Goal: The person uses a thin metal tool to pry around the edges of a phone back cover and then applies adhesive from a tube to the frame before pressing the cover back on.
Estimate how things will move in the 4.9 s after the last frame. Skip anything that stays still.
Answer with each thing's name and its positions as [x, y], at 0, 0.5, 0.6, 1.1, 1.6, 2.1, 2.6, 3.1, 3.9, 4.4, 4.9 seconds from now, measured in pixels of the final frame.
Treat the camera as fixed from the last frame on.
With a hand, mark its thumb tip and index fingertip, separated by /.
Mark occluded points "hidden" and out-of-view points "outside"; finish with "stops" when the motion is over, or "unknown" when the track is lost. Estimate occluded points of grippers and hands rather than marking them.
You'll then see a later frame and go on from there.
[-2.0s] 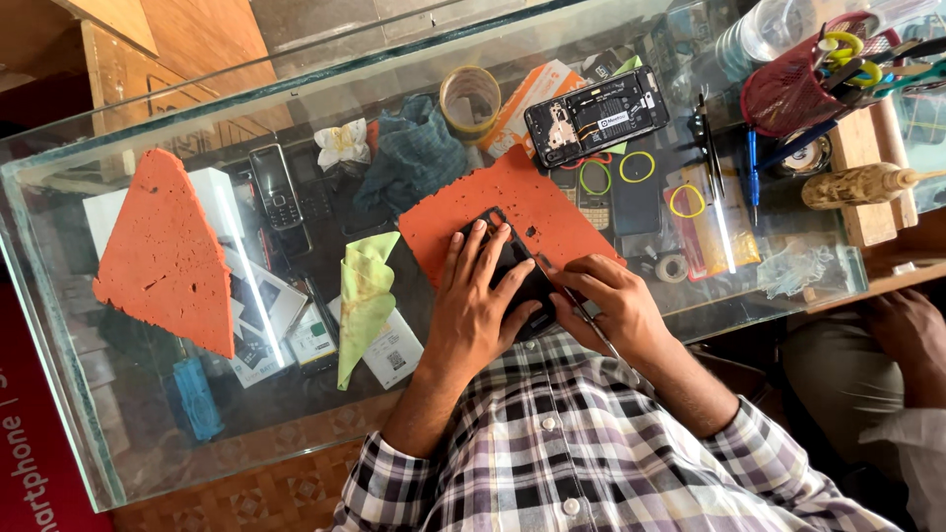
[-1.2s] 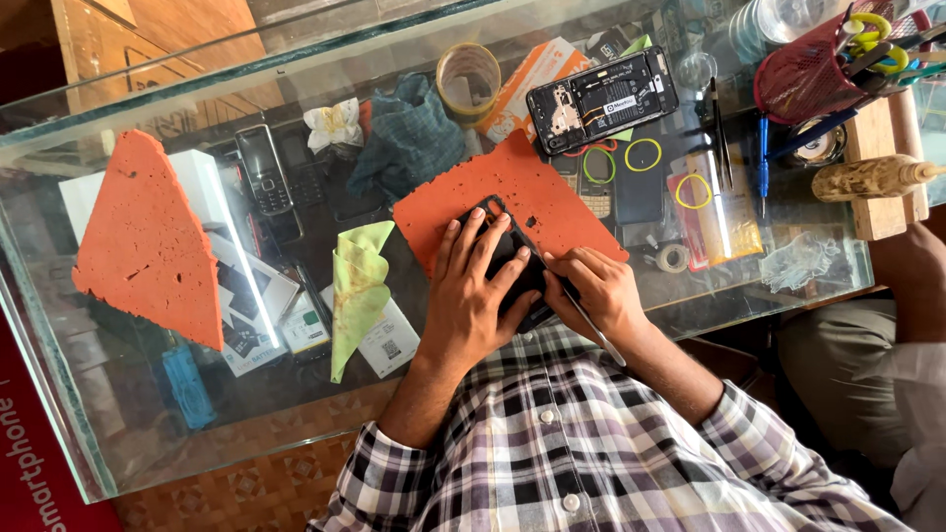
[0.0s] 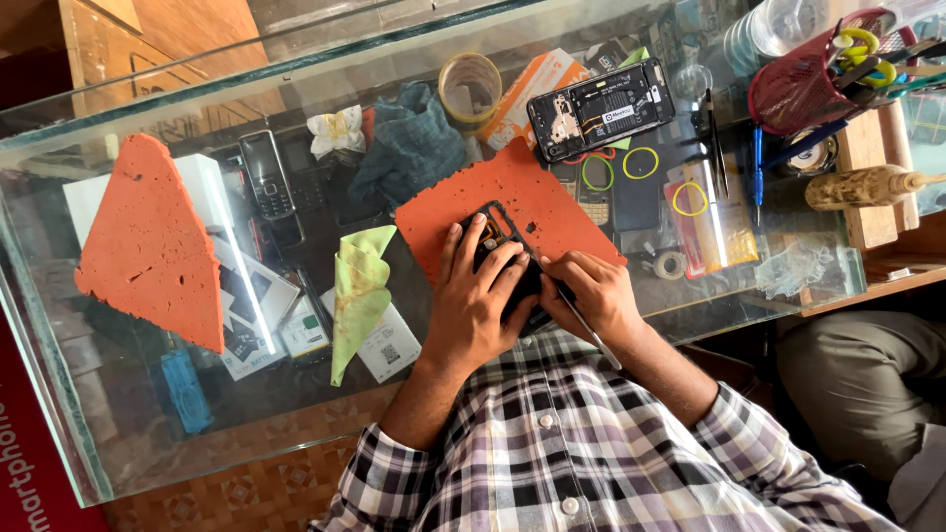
thin metal pry tool: [579, 316] [583, 322] [585, 324] [572, 318] [569, 312] [567, 315] [564, 310] [566, 310] [561, 301] stops
right hand: [549, 278]/[551, 271] [553, 284]/[551, 273] [552, 287]/[553, 276] [542, 281]/[543, 267] [540, 277]/[539, 265] [536, 278]/[537, 264] [536, 274]/[539, 263] [534, 274]/[535, 262] [530, 264]/[536, 255] [527, 264]/[530, 248] [528, 260]/[528, 246]

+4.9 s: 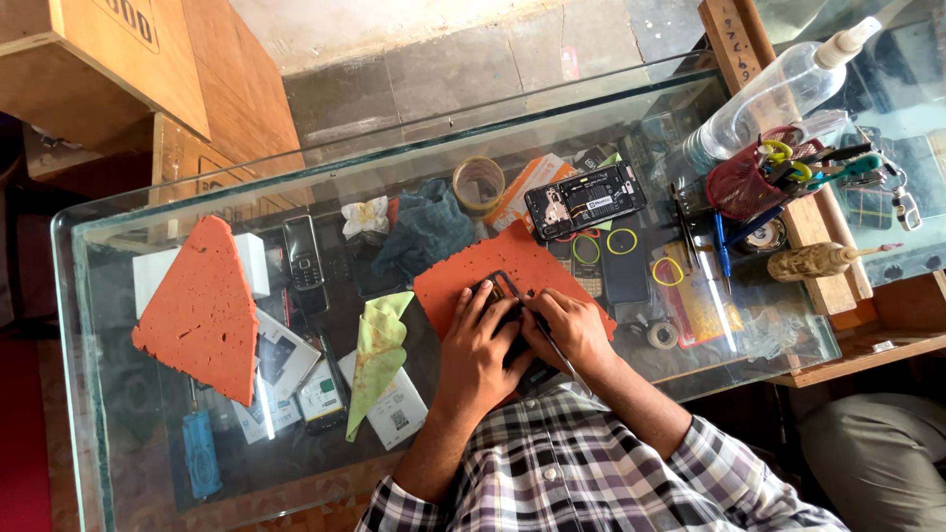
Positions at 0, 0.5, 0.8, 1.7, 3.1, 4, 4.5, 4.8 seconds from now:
thin metal pry tool: [557, 350] [557, 349] [557, 351] [559, 353] [568, 358] [573, 366] stops
right hand: [529, 317]/[528, 304] [527, 318]/[531, 309] [527, 316]/[532, 307] [529, 318]/[532, 308] [534, 316]/[540, 314] [541, 324]/[546, 323] [542, 326]/[550, 328] [545, 326]/[554, 330]

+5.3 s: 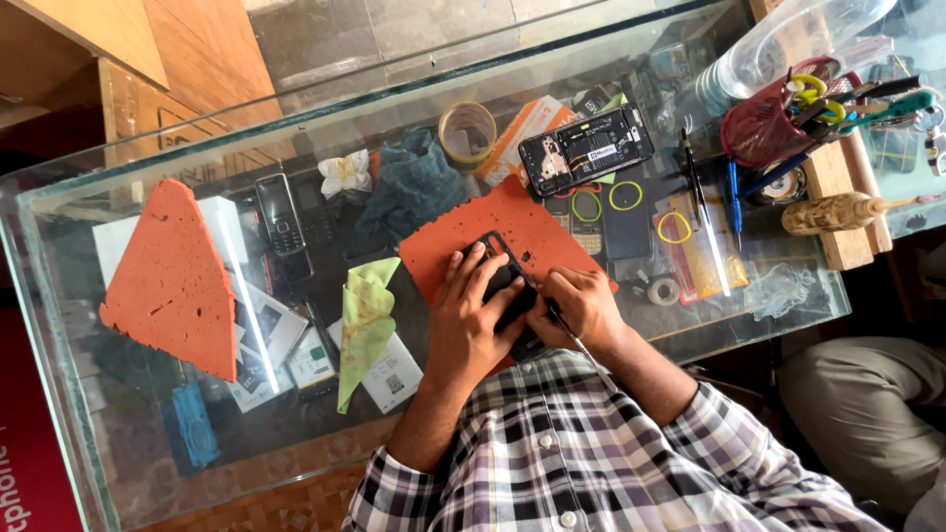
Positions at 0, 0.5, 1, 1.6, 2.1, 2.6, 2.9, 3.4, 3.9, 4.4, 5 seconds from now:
thin metal pry tool: [573, 340] [578, 344] [591, 358] [592, 355] [595, 350] [588, 349] [598, 357] [600, 375] [609, 383] [623, 369] [635, 357]
left hand: [526, 309]/[518, 283] [533, 311]/[521, 280] [536, 311]/[520, 280] [536, 310]/[520, 278] [536, 307]/[520, 277] [536, 308]/[520, 276] [535, 307]/[517, 276] [536, 307]/[516, 276] [535, 307]/[515, 276] [528, 302]/[520, 280] [515, 263]/[510, 249]
right hand: [541, 294]/[551, 296] [549, 303]/[555, 303] [563, 314]/[572, 318] [560, 311]/[566, 313] [558, 309]/[562, 308] [554, 306]/[562, 307] [561, 312]/[565, 310] [566, 328]/[572, 332] [582, 343]/[588, 350] [598, 334]/[595, 320] [601, 312]/[592, 299]

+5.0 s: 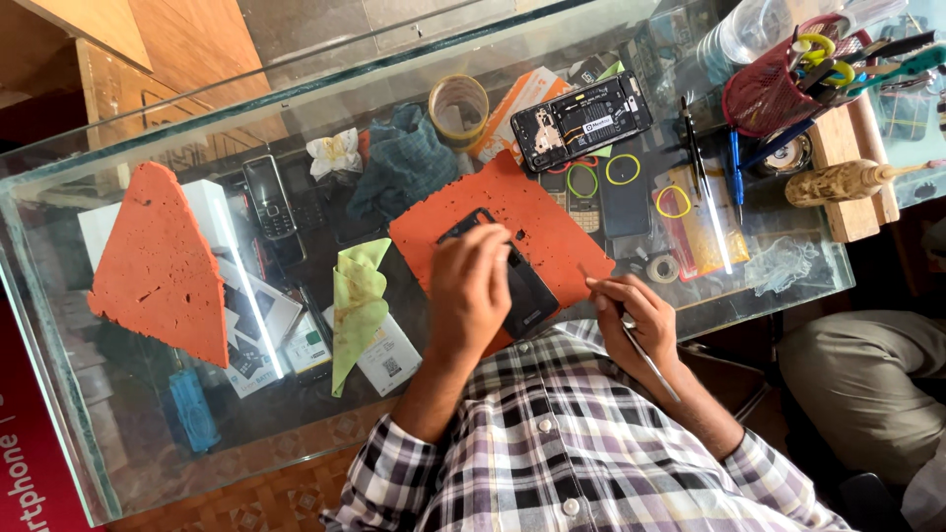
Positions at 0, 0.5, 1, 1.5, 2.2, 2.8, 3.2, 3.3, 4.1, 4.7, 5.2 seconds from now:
black phone back cover: [497, 275] [492, 281] [496, 271] [524, 311] [513, 294] [522, 274] [520, 275] [519, 276] [515, 292] [491, 277] [490, 271]
thin metal pry tool: [634, 343] [570, 334] [626, 309] [615, 273] [599, 261] [597, 281] [589, 279] [589, 280] [588, 261] [603, 329] [597, 345]
left hand: [510, 248]/[504, 234] [487, 253]/[445, 233] [494, 263]/[478, 231] [538, 296]/[526, 259] [516, 269]/[520, 225] [534, 267]/[538, 229] [529, 265]/[534, 233] [528, 265]/[533, 233] [513, 260]/[520, 235] [468, 224]/[448, 213] [496, 238]/[445, 209]
right hand: [599, 297]/[590, 283] [539, 327]/[542, 292] [592, 267]/[575, 251] [570, 247]/[565, 251] [556, 228]/[545, 220] [541, 243]/[550, 232] [537, 244]/[544, 236] [537, 243]/[543, 236] [543, 231]/[540, 230] [577, 310]/[569, 290] [576, 327]/[567, 304]

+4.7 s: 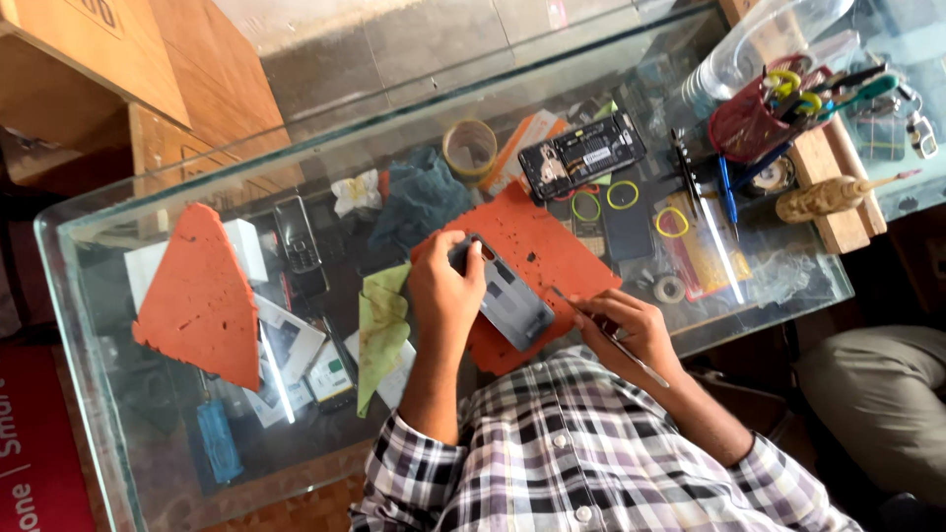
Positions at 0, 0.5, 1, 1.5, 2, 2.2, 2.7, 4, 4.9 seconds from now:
black phone back cover: [501, 293] [501, 286] [496, 285] [489, 278] [489, 275] [488, 276] [487, 277] [489, 283] [488, 293]
thin metal pry tool: [610, 338] [595, 339] [586, 344] [568, 335] [567, 332] [563, 332] [569, 339] [587, 358] [634, 265]
crusty nozzle-tipped glue bottle: [823, 198] [823, 198] [823, 198] [823, 198] [823, 198] [823, 198] [823, 198] [823, 198] [802, 202]
left hand: [478, 244]/[460, 234] [504, 255]/[457, 230] [533, 303]/[516, 271] [531, 298]/[513, 268] [529, 296]/[511, 268] [530, 296]/[512, 267] [529, 296]/[512, 269] [524, 296]/[511, 270] [502, 291]/[455, 248]
right hand: [584, 321]/[576, 303] [584, 338]/[575, 316] [580, 338]/[573, 326] [577, 332]/[581, 331] [576, 331]/[580, 330] [576, 331]/[579, 329] [577, 333]/[580, 333] [572, 339]/[574, 333] [775, 218]/[857, 205]

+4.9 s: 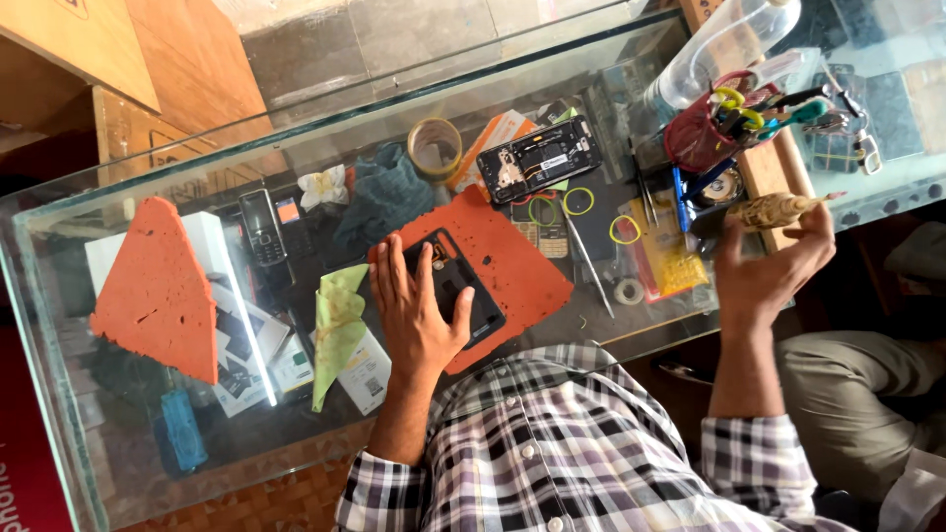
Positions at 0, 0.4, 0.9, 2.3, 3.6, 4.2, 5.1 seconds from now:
crusty nozzle-tipped glue bottle: [769, 211] [658, 262] [518, 288] [539, 250] [599, 331] [581, 305] [675, 255]
left hand: [468, 288]/[423, 243] [485, 301]/[412, 242] [465, 314]/[389, 248] [466, 320]/[392, 246] [468, 315]/[416, 247] [468, 316]/[417, 248] [485, 323]/[423, 245]
right hand: [737, 226]/[814, 216] [639, 264]/[684, 235] [507, 313]/[502, 270] [521, 272]/[529, 232] [589, 350]/[594, 311] [566, 324]/[572, 285] [669, 265]/[700, 250]

